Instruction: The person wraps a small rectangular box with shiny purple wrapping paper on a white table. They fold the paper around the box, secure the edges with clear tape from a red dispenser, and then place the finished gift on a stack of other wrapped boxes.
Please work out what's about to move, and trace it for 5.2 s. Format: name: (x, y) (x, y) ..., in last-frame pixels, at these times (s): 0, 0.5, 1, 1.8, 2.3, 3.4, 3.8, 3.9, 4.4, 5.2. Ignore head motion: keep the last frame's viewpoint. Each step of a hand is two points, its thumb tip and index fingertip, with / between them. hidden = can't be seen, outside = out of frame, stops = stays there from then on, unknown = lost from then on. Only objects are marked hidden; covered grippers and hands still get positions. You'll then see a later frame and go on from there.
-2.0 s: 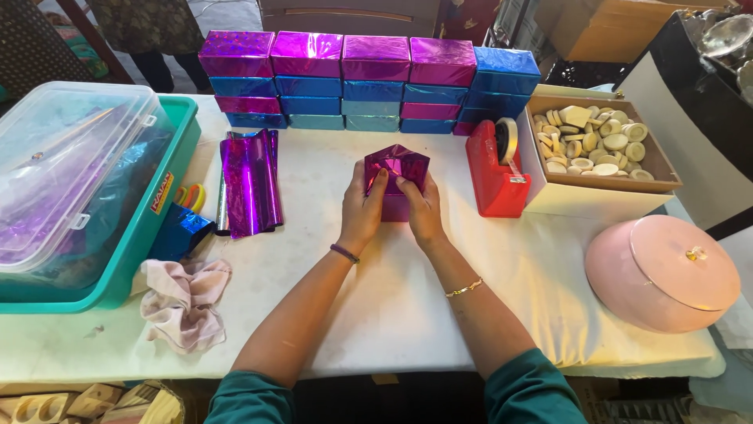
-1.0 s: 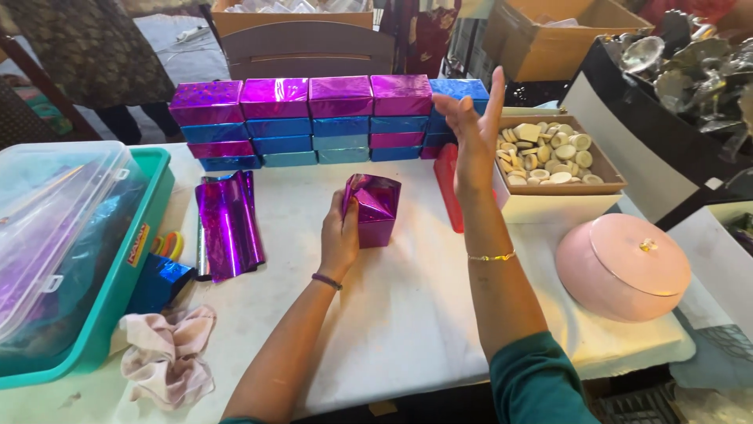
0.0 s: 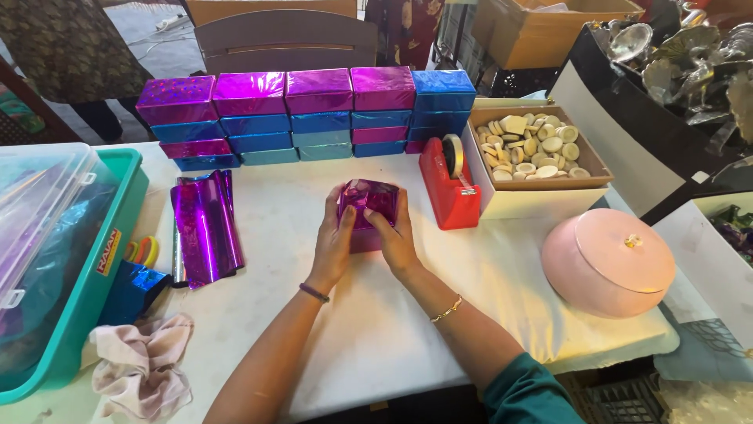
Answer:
left hand: (345, 208)/(344, 185) (344, 208)/(346, 183) (352, 214)/(354, 195) (359, 213)/(346, 186) (361, 216)/(327, 183) (351, 212)/(364, 210) (337, 212)/(323, 179) (337, 209)/(321, 179) (350, 214)/(351, 203) (348, 213)/(333, 189)
right hand: (370, 211)/(381, 186) (371, 210)/(382, 188) (365, 212)/(374, 185) (377, 179)/(402, 136) (371, 206)/(387, 173) (376, 221)/(380, 167) (372, 213)/(382, 176) (372, 211)/(384, 176) (369, 219)/(377, 184) (376, 211)/(394, 176)

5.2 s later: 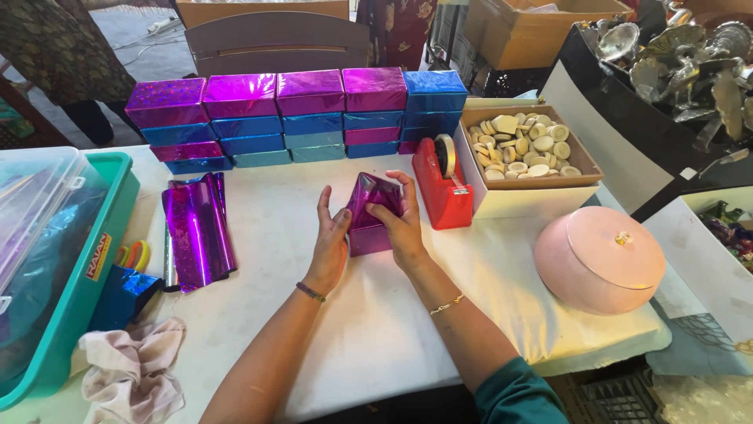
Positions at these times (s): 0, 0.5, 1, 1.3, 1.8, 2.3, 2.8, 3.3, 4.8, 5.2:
left hand: (341, 210)/(327, 186) (360, 217)/(347, 188) (362, 219)/(348, 202) (361, 215)/(366, 207) (359, 216)/(369, 203) (360, 217)/(364, 196) (364, 212)/(349, 179) (350, 196)/(348, 183) (367, 204)/(368, 191) (376, 195)/(375, 187)
right hand: (369, 208)/(388, 172) (375, 206)/(388, 166) (380, 199)/(393, 166) (386, 199)/(393, 158) (397, 202)/(385, 173) (389, 207)/(380, 185) (377, 207)/(374, 182) (372, 208)/(375, 181) (372, 210)/(375, 185) (374, 209)/(375, 189)

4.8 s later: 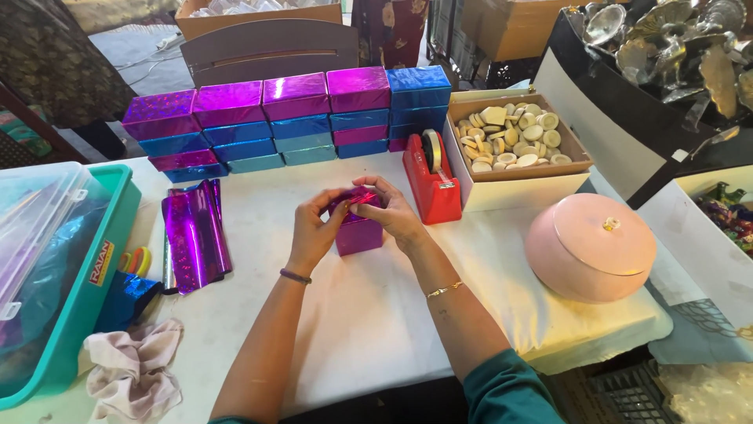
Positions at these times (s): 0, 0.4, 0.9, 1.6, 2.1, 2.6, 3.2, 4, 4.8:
small box wrapped in shiny purple paper: (358, 223) (359, 223) (359, 222) (354, 223) (354, 223) (356, 220) (350, 216) (355, 209) (301, 190)
left hand: (347, 201)/(349, 189) (354, 192)/(354, 184) (347, 201)/(349, 196) (343, 204)/(344, 198) (354, 216)/(350, 195) (347, 211)/(352, 211) (354, 209)/(349, 187) (361, 212)/(350, 184) (316, 191)/(301, 169)
right hand: (352, 207)/(355, 182) (355, 206)/(356, 187) (355, 206)/(357, 189) (359, 230)/(355, 176) (362, 219)/(363, 196) (365, 213)/(358, 202) (368, 212)/(362, 207) (371, 205)/(369, 180) (397, 412)/(372, 421)

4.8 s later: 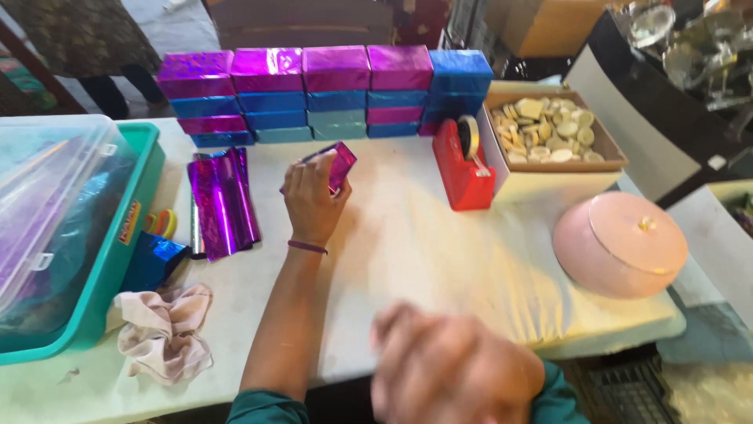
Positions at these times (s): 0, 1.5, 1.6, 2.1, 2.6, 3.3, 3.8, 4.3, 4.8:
small box wrapped in shiny purple paper: (329, 172) (336, 173) (337, 173) (336, 172) (337, 173) (361, 187) (393, 197) stops
piece of clear tape: hidden (477, 162) (478, 162) (481, 155) (479, 165) (460, 178) (404, 190) stops
left hand: (342, 174)/(332, 150) (348, 177)/(323, 154) (348, 177)/(323, 154) (347, 177)/(320, 152) (348, 177)/(321, 151) (355, 176)/(336, 172) (395, 192)/(384, 179) (400, 195)/(398, 178) (403, 195)/(399, 179)
right hand: (473, 409)/(433, 415) (484, 166)/(487, 163) (483, 165)/(486, 163) (487, 158)/(487, 161) (488, 176)/(502, 161) (461, 177)/(471, 173) (408, 195)/(422, 188) (410, 191)/(428, 185) (408, 188)/(429, 183)

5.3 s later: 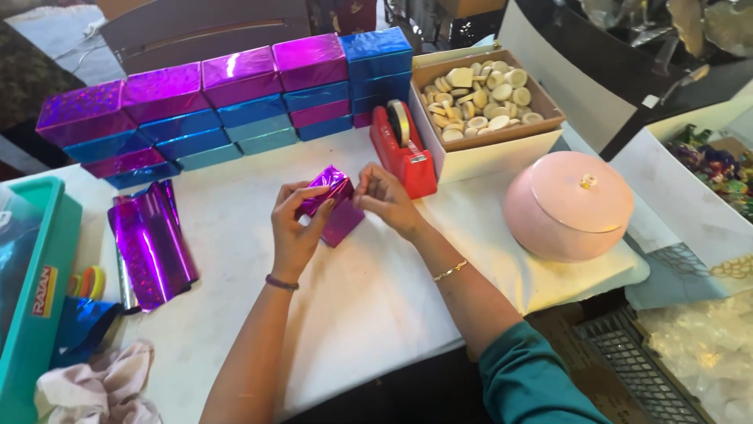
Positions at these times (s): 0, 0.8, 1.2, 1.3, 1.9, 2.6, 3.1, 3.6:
small box wrapped in shiny purple paper: (334, 206) (353, 185) (330, 190) (321, 204) (348, 219) (349, 217) (394, 100) (386, 35)
left hand: (332, 203)/(327, 188) (306, 193)/(294, 178) (305, 202)/(275, 184) (298, 202)/(269, 183) (318, 207)/(300, 183) (333, 212)/(303, 189) (325, 202)/(285, 177) (329, 206)/(289, 176)
right hand: (351, 199)/(363, 189) (351, 207)/(346, 189) (333, 231)/(346, 170) (344, 217)/(353, 160) (362, 190)/(366, 161) (363, 253)/(348, 186) (402, 143)/(402, 77) (399, 57)/(389, 16)

